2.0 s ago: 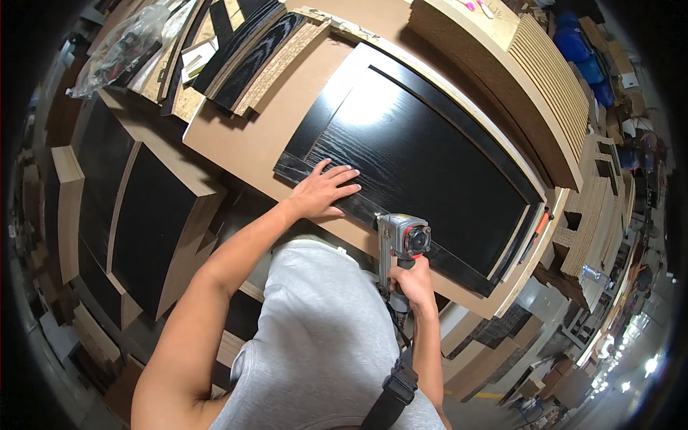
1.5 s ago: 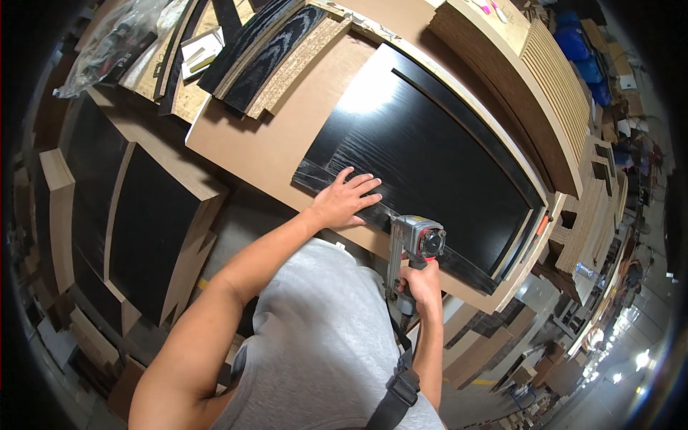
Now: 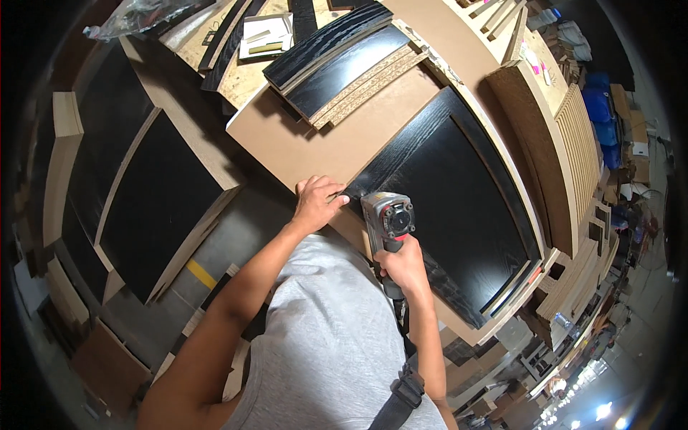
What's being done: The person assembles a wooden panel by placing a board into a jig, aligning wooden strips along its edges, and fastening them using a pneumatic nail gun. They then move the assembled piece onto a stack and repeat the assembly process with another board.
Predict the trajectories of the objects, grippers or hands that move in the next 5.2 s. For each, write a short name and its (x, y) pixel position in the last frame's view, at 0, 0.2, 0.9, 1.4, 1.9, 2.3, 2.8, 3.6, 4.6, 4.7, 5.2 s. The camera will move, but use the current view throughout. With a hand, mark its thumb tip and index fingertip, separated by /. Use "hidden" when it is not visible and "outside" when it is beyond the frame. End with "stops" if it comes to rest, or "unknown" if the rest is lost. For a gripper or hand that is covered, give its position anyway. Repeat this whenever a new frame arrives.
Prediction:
gray and red pneumatic nail gun: (388, 228) (421, 258) (496, 337) (500, 317) (500, 329) stops
black framed wooden panel: (454, 204) (454, 204) (454, 204) (454, 204) (452, 209) (459, 205) (426, 227) (419, 219) (410, 315) (399, 337) (314, 383)
left hand: (347, 201)/(345, 189) (347, 199)/(345, 186) (333, 174)/(318, 167) (323, 164)/(306, 163) (352, 177)/(334, 166) (364, 178)/(343, 162) (326, 152)/(313, 132) (368, 87)/(351, 95) (493, 185)/(478, 174) (500, 222)/(487, 208) (454, 354)/(448, 346)
right hand: (381, 256)/(385, 248) (408, 277)/(413, 272) (479, 343)/(487, 339) (487, 318)/(498, 323) (476, 313)/(472, 319) (477, 310)/(475, 320) (428, 333)/(425, 337) (433, 340)/(423, 335) (352, 424)/(350, 417) (329, 428)/(328, 421) (219, 406)/(220, 402)

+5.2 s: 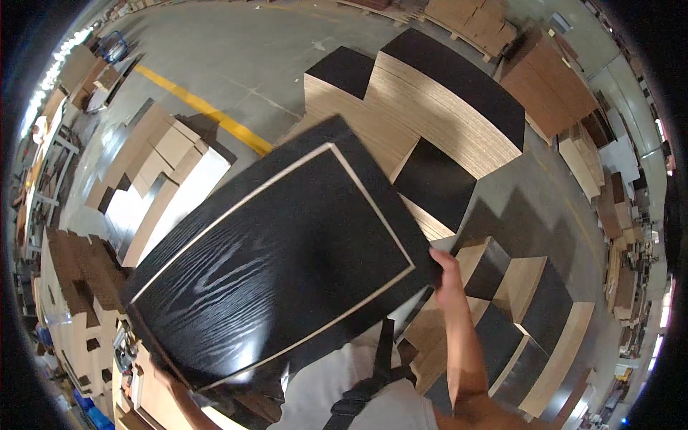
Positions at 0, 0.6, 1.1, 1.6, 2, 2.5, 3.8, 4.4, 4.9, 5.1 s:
black framed wooden panel: (279, 258) (326, 248) (339, 249) (345, 248) (354, 241) (356, 236) (365, 236) stops
left hand: (151, 353)/(158, 342) (239, 196)/(228, 207) (278, 198)/(270, 208) (289, 205)/(281, 211) (298, 205)/(286, 206) (299, 198)/(289, 202) (263, 296)/(259, 286) (258, 260)/(251, 266) (320, 245)/(319, 245) (369, 278)/(367, 275)
right hand: (435, 251)/(431, 255) (413, 331)/(408, 335) (396, 324)/(390, 326) (398, 318)/(389, 320) (410, 306)/(401, 306) (399, 293)/(413, 304) (323, 326)/(329, 326) (314, 336)/(314, 340) (298, 376)/(297, 372) (300, 380)/(299, 376)

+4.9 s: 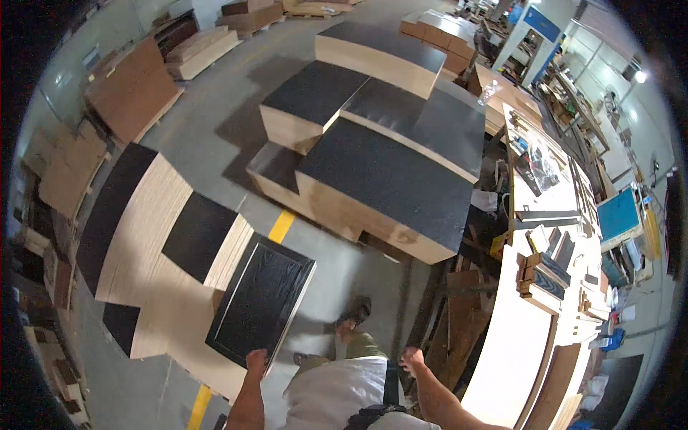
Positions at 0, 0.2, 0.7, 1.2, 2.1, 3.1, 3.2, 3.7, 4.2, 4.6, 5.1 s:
plain black wood-grain board: (382, 42) (382, 42) (382, 42) (382, 42) (382, 42) (375, 75) (392, 75) (403, 93) (431, 132) (451, 228) (469, 362)
left hand: (263, 351)/(265, 353) (280, 309)/(279, 310) (307, 283)/(303, 288) (325, 238)/(320, 239) (423, 78)/(406, 87) (370, 110)/(358, 111) (384, 122)/(371, 122) (375, 118)/(378, 128) (362, 135)/(367, 139) (371, 197)/(378, 205) (435, 294)/(435, 303)
right hand: (402, 351)/(399, 353) (407, 349)/(404, 350) (412, 319)/(407, 318) (416, 293)/(412, 295) (399, 277)/(397, 282) (404, 213)/(402, 220) (423, 160)/(415, 167) (441, 174)/(431, 182) (457, 233)/(454, 240) (443, 352)/(434, 365) outside

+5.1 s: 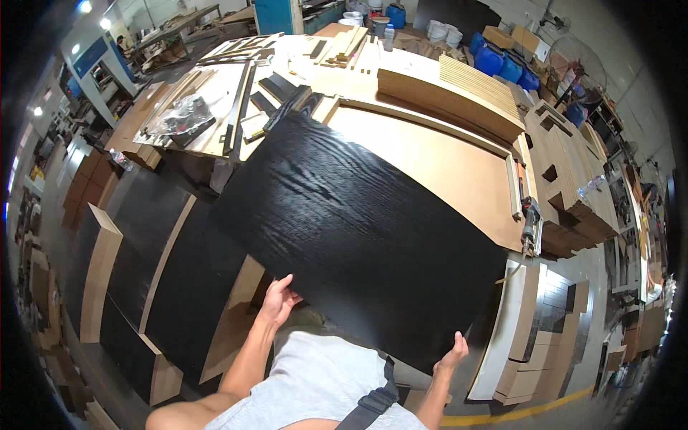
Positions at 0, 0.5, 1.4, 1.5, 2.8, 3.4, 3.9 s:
plain black wood-grain board: (360, 242) (406, 237) (408, 188) (414, 187) (432, 167) (449, 141) (451, 126)
left hand: (289, 275)/(298, 273) (349, 259)/(357, 260) (301, 202)/(277, 197) (328, 216)/(314, 186) (359, 170)/(373, 158) (383, 101)/(390, 94) (399, 87)/(387, 75)
right hand: (458, 331)/(454, 340) (488, 325)/(480, 325) (510, 234)/(507, 237) (515, 234)/(514, 236) (501, 223)/(497, 205) (535, 174)/(539, 160) (535, 175)/(534, 182)

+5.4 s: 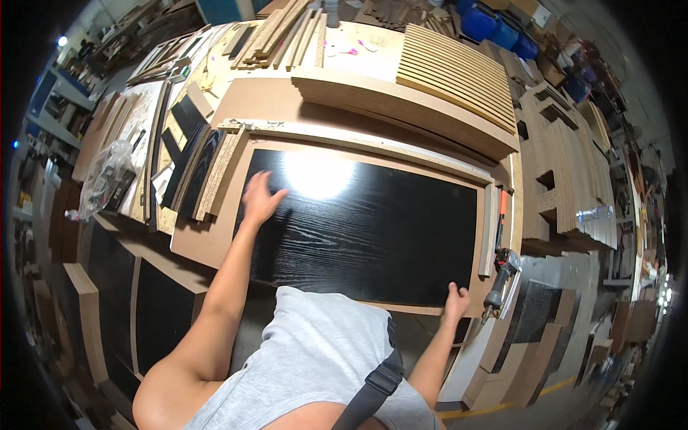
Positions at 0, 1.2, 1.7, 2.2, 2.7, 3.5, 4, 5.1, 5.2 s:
plain black wood-grain board: (360, 228) (369, 217) (369, 217) (369, 223) stops
long black strip with brown back: (414, 96) (414, 96) (414, 96) (414, 96) (415, 101) (392, 119) (364, 196) (369, 166) (376, 167)
left hand: (285, 191)/(268, 174) (280, 204)/(260, 198) (280, 207)/(266, 205) (294, 193)/(270, 186) (383, 111)/(393, 85) (381, 117)/(370, 115) (351, 182)/(337, 183) (264, 167)/(250, 157) (267, 164)/(254, 154)
right hand: (450, 284)/(460, 288) (456, 286)/(451, 290) (441, 286)/(435, 286) (453, 294)/(438, 287) (440, 295)/(430, 284) (436, 293)/(430, 282) (435, 292)/(429, 282) (449, 181)/(448, 188) (452, 178)/(451, 187)

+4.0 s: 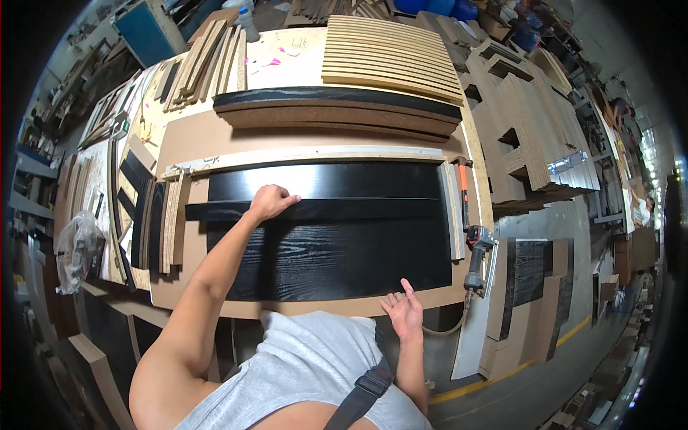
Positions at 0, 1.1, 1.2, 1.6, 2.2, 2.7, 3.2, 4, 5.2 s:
gray and red pneumatic nail gun: (477, 254) (477, 254) (477, 254) (477, 254) (477, 254) (480, 248) (479, 252) (459, 179) (415, 175)
long black strip with brown back: (314, 209) (313, 176) (321, 175) (322, 171) (329, 173) stops
left hand: (298, 198)/(286, 201) (215, 201)/(201, 194) (218, 197)/(204, 190) (222, 191)/(213, 183) (282, 252)/(265, 234) (352, 201)/(351, 183) (389, 183)/(395, 168) (392, 183)/(398, 168) (306, 185)/(305, 165)
right hand: (407, 290)/(402, 279) (399, 172)/(402, 178) (401, 169)/(406, 175) (412, 161)/(407, 161) (454, 237)/(451, 233) (467, 268)/(489, 259) (469, 272)/(490, 259) (458, 199)/(456, 193) (416, 196)/(413, 190)

